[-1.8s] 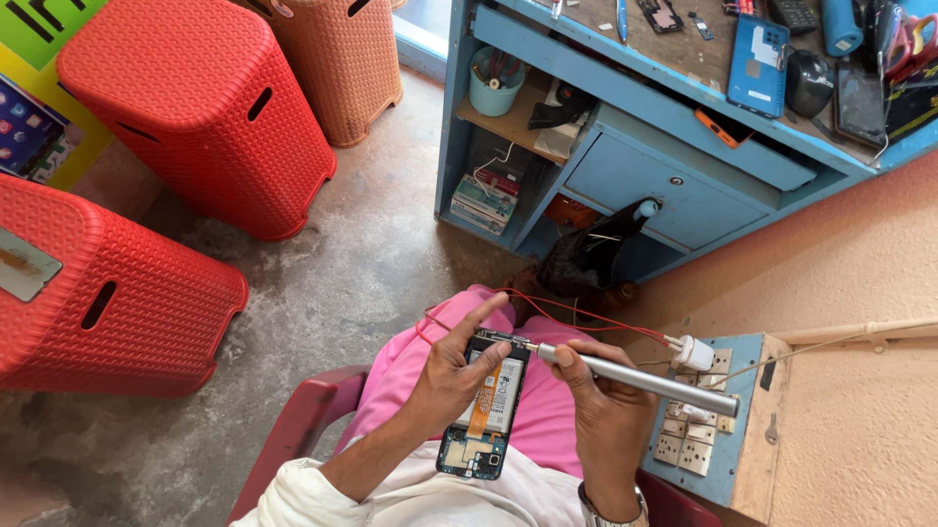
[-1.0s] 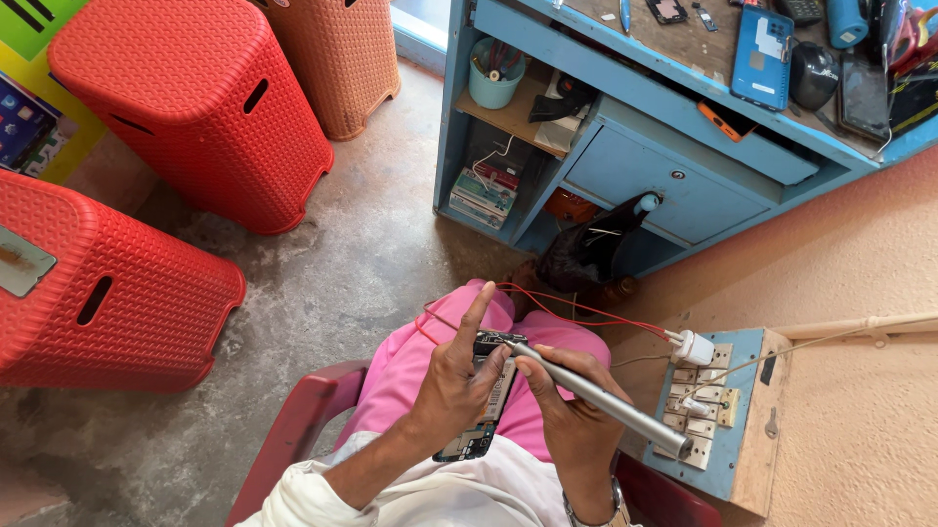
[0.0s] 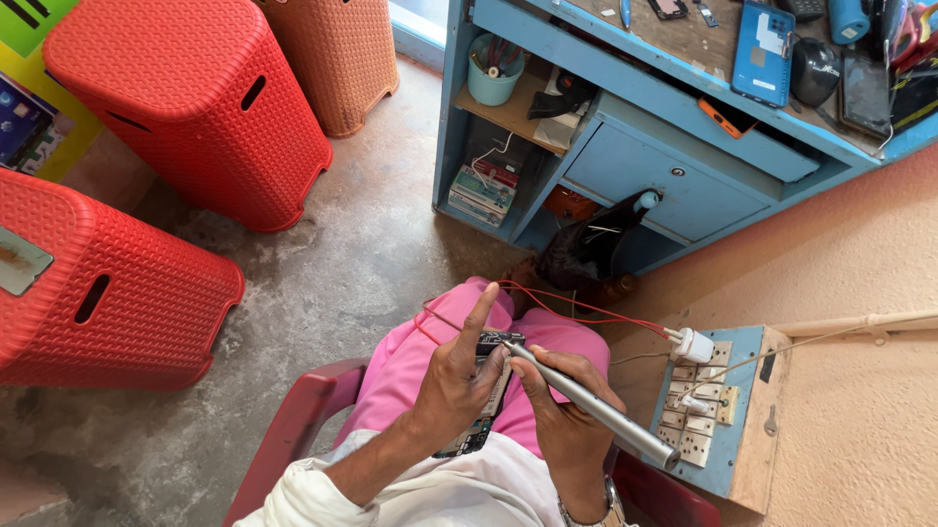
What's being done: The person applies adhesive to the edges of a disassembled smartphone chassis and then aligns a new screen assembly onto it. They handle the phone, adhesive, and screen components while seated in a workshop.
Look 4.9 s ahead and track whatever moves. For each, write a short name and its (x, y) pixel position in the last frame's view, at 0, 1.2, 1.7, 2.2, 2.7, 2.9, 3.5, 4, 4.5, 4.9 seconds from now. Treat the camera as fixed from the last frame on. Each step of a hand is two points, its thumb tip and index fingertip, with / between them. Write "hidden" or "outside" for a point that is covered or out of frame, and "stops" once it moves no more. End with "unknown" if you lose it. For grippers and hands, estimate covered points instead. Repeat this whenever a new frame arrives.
opened smartphone chassis: (485, 392) (495, 395) (517, 393) (519, 394) (523, 397) (525, 394) (520, 396) (530, 398) stops
silver pen-style screwdriver: (592, 404) (564, 336) (589, 337) (596, 336) (599, 337) (602, 337) (597, 341) (603, 341) (612, 340) (612, 340)
left hand: (506, 352)/(491, 286) (516, 339)/(494, 289) (498, 330)/(518, 336) (503, 351)/(521, 337) (498, 342)/(520, 343) (502, 338)/(517, 346) (501, 343)/(502, 352) (506, 368)/(514, 351) (505, 360)/(521, 365) (509, 363)/(514, 367)
right hand: (517, 367)/(536, 351) (538, 342)/(528, 344) (562, 335)/(546, 341) (564, 338)/(560, 345) (565, 339)/(560, 345) (565, 341)/(559, 346) (558, 347)/(558, 356) (567, 345)/(564, 351) (577, 340)/(570, 341) (575, 344)/(571, 346)

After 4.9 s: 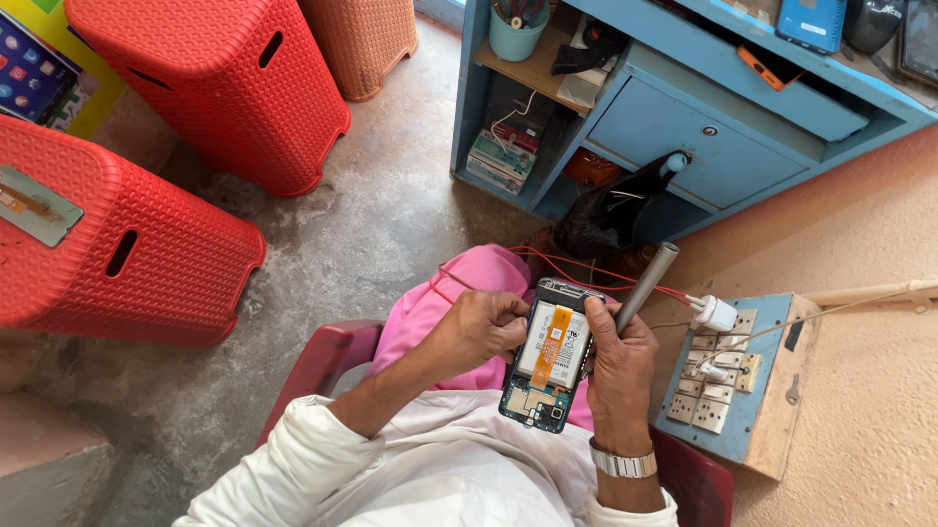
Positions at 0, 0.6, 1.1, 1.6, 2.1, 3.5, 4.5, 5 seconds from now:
opened smartphone chassis: (550, 354) (555, 352) (560, 348) (558, 346) (555, 350) (544, 266) (498, 280) (494, 284)
silver pen-style screwdriver: (633, 302) (644, 303) (644, 315) (646, 315) (642, 311) (627, 306) outside outside
left hand: (528, 322)/(533, 327) (528, 356)/(547, 321) (512, 370)/(537, 331) (518, 358)/(534, 352) (512, 354)/(518, 362) (496, 267)/(522, 246) (494, 268)/(497, 231) (495, 268)/(493, 245)
right hand: (596, 305)/(591, 308) (605, 305)/(599, 310) (622, 306)/(606, 319) (618, 307)/(608, 315) (607, 309)/(603, 316) (600, 303)/(594, 307) outside outside

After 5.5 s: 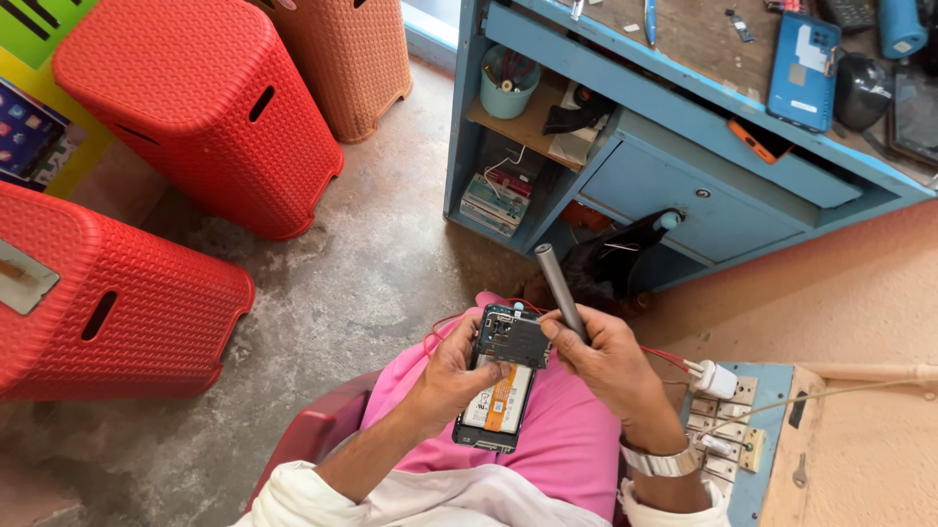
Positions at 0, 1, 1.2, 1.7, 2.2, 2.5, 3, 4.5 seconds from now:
opened smartphone chassis: (498, 381) (497, 392) (495, 397) (493, 402) (493, 409) (499, 410) (494, 419) (499, 408)
silver pen-style screwdriver: (567, 307) (565, 321) (564, 330) (567, 353) (567, 365) (583, 382) (572, 368) (569, 362)
black motherboard cover plate: (513, 338) (509, 354) (507, 359) (506, 372) (504, 395) (507, 405) (507, 380) (510, 369)
left hand: (509, 364)/(507, 331) (482, 347)/(500, 351) (481, 348)/(500, 354) (477, 360)/(499, 357) (494, 392)/(501, 379) (497, 402)/(504, 387) (488, 374)/(502, 368) (519, 383)/(524, 364)
right hand: (548, 325)/(539, 327) (534, 342)/(540, 326) (534, 349)/(535, 331) (534, 371)/(538, 362) (534, 397)/(535, 382) (536, 407)/(541, 390) (534, 390)/(538, 382) (538, 376)/(536, 368)

